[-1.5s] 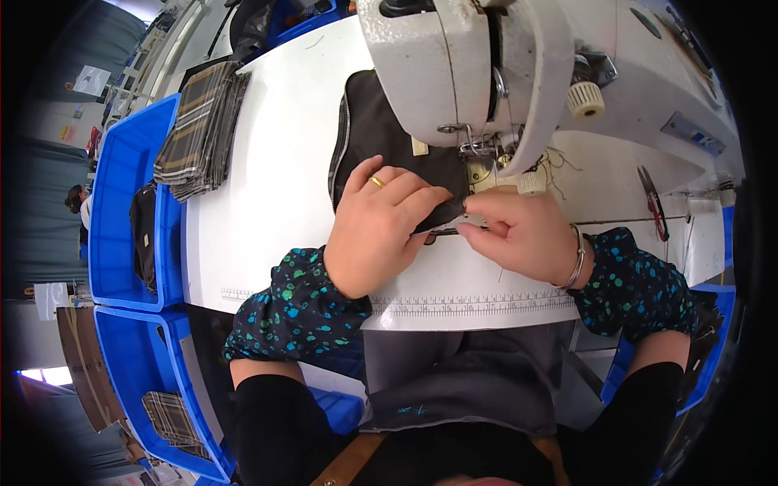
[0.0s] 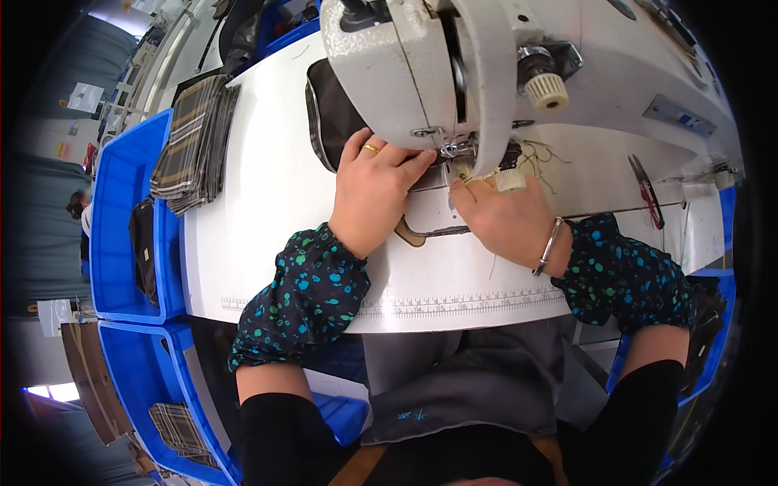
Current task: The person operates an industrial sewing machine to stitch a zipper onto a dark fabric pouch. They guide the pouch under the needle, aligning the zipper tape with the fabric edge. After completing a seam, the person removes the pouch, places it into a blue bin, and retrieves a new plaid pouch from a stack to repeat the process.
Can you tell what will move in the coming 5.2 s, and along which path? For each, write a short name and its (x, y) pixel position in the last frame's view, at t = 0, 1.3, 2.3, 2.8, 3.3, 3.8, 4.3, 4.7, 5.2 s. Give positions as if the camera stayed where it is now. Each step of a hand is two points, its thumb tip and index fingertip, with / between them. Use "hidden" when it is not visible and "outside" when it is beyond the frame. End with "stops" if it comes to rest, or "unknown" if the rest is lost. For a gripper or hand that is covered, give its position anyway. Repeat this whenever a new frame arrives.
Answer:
dark zippered pouch with cream label: (361, 122) (713, 347) hidden hidden hidden hidden hidden hidden hidden
plaid fabric panel: (188, 137) (188, 137) (188, 135) (296, 202) (335, 195) (335, 195) (335, 195) (335, 195) (355, 207)
stack of dark zippered pouch pieces: (143, 249) (143, 249) (143, 249) (143, 249) (156, 232) (158, 224) (134, 263) (152, 268) (151, 270)
dark zippered pouch piece with cream label: hidden hidden (139, 247) (139, 247) (148, 235) (149, 227) (117, 267) (136, 275) (121, 272)
left hand: (405, 175)/(428, 156) (435, 268)/(431, 240) (202, 162)/(197, 164) (360, 223)/(353, 219) (153, 254)/(152, 272) (155, 242)/(160, 244) (121, 307)/(126, 303) (133, 302)/(126, 305) (120, 274)/(119, 280)

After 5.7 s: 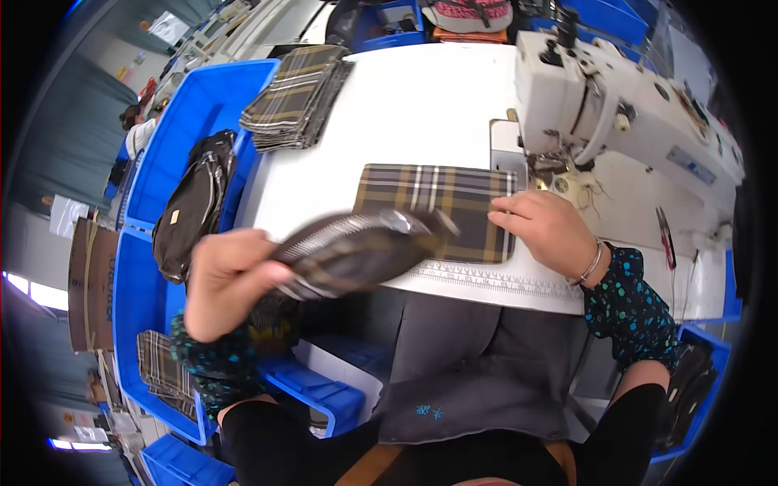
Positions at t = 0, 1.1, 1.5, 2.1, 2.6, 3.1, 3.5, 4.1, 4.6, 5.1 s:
plaid fabric panel: (438, 207) (461, 214) (461, 214) (516, 176) (491, 247) (520, 178) (491, 248) (488, 249) (488, 249) hidden
dark zippered pouch piece with cream label: (359, 252) (438, 334) (432, 201) (451, 202) (446, 198) (449, 199) (450, 199) (447, 200) (447, 199) (453, 194)
left hand: (293, 274)/(284, 264) (316, 336)/(325, 317) (307, 246)/(323, 217) (479, 189)/(472, 178) (508, 187)/(504, 180) (492, 183)/(487, 171) (497, 178)/(489, 171) (496, 177)/(489, 169) (498, 178)/(489, 170) (511, 170)/(504, 160)
right hand: (514, 229)/(497, 215) (537, 340)/(544, 334) (518, 251)/(519, 244) (508, 256)/(505, 241) (507, 263)/(507, 250) (513, 245)/(513, 228) (510, 247)/(508, 227) (510, 249)/(510, 231) (511, 248)/(512, 232) (525, 246)/(526, 228)

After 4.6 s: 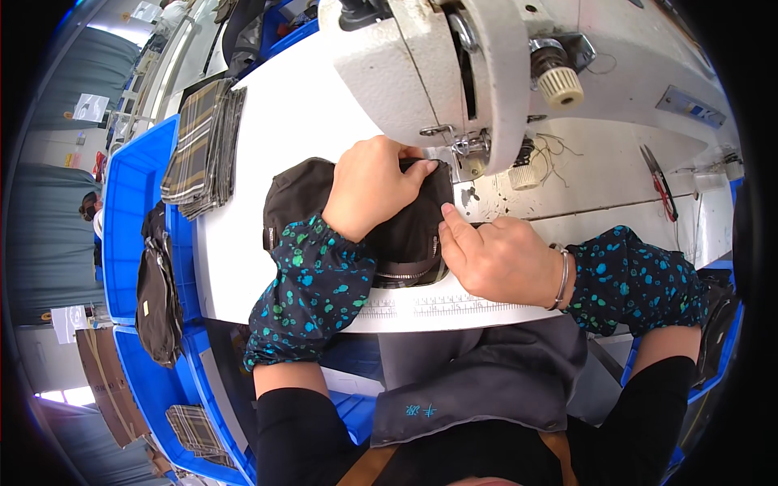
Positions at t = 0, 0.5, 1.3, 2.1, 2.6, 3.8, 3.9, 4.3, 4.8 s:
dark zippered pouch piece with cream label: (361, 225) (367, 215) (365, 194) (368, 198) (368, 202) (365, 189) stops
left hand: (426, 165)/(415, 157) (440, 150)/(429, 139) (437, 199)/(433, 173) (441, 235)/(457, 216) (449, 242)/(461, 213) (435, 225)/(449, 202) (431, 228)/(444, 206) (423, 228)/(452, 203) (437, 222)/(461, 194)
right hand: (462, 250)/(458, 230) (479, 242)/(474, 220) (478, 232)/(485, 222) (475, 265)/(472, 242) (476, 271)/(478, 250) (473, 249)/(473, 231) stops

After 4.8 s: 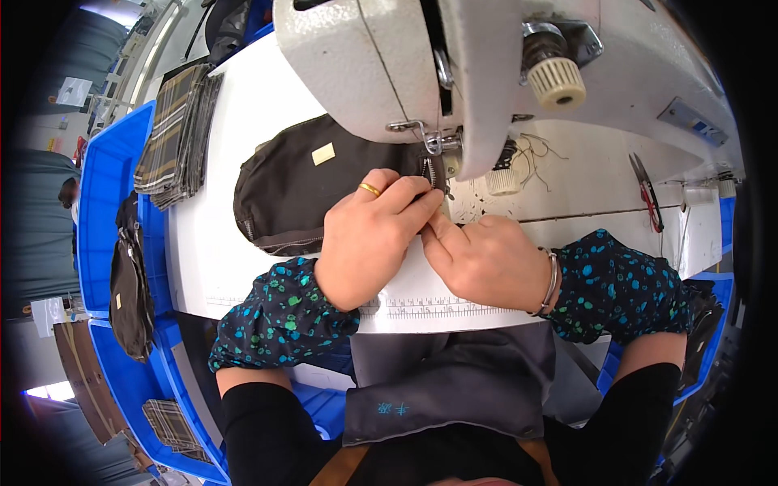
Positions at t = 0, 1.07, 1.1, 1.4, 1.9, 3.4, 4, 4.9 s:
plaid fabric panel: hidden hidden hidden hidden hidden (411, 212) (407, 239) (399, 185)
dark zippered pouch piece with cream label: (334, 185) (319, 189) (319, 189) (332, 198) (358, 246) (371, 254) (361, 261) (369, 252)
left hand: (408, 220)/(436, 192) (407, 203)/(425, 170) (406, 203)/(425, 171) (415, 213)/(428, 178) (409, 204)/(416, 170) (393, 183)/(399, 148) (373, 231)/(380, 223) (413, 253)/(441, 224)
right hand: (446, 254)/(447, 235) (439, 228)/(441, 216) (438, 230)/(440, 219) (446, 229)/(450, 219) (448, 221)/(452, 214) (441, 230)/(449, 221) (447, 241)/(448, 225) (452, 305)/(454, 282)

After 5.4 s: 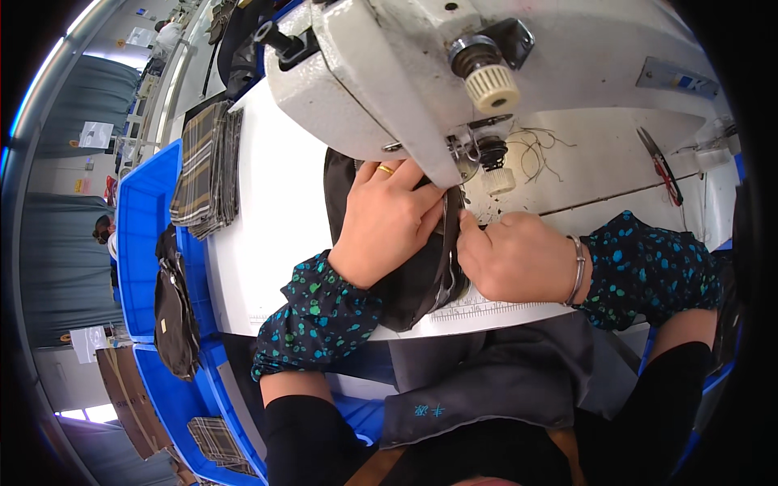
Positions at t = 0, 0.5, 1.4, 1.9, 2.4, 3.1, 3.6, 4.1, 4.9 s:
plaid fabric panel: hidden hidden (411, 257) (414, 250) (361, 130) (338, 124) (435, 182) (435, 178) hidden
dark zippered pouch piece with cream label: (391, 237) (394, 225) (382, 187) (382, 183) (368, 174) (379, 165) (381, 182) (380, 184) (365, 152)
left hand: (433, 202)/(445, 182) (430, 245)/(456, 213) (436, 202)/(438, 175) (383, 159)/(372, 156) (444, 228)/(454, 211) (424, 200)/(440, 179) (433, 245)/(448, 218) (434, 254)/(460, 232) (427, 206)/(444, 183)
right hand: (484, 261)/(475, 231) (494, 291)/(475, 253) (480, 232)/(469, 214) (468, 215)/(477, 210) (479, 222)/(477, 217) (483, 214)/(484, 209) (482, 255)/(489, 252) (483, 266)/(488, 261) (484, 209)/(469, 191)

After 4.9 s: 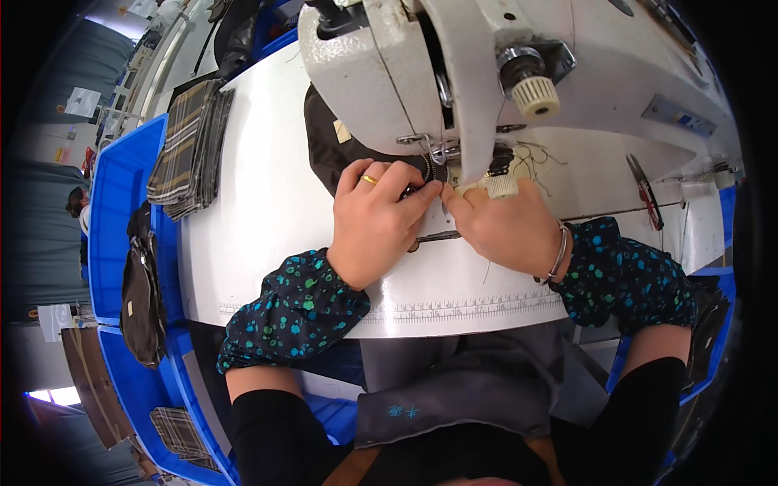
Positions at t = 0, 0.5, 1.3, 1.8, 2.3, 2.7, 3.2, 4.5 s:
plaid fabric panel: hidden hidden (319, 123) (328, 136) (330, 147) (323, 156) (320, 156) (319, 150)
dark zippered pouch piece with cream label: (359, 146) (357, 146) (342, 177) (343, 189) (346, 198) stops
left hand: (414, 206)/(434, 185) (414, 205)/(436, 184) (434, 202)/(435, 173) (410, 218)/(429, 180) (412, 223)/(437, 183) (421, 219)/(433, 173) (404, 230)/(439, 199) (419, 207)/(435, 181)
right hand: (470, 215)/(457, 195) (467, 218)/(455, 196) (467, 203)/(460, 196) (456, 242)/(442, 226) (448, 254)/(449, 239) (456, 240)/(460, 228) (449, 265)/(449, 245) (457, 238)/(456, 220)

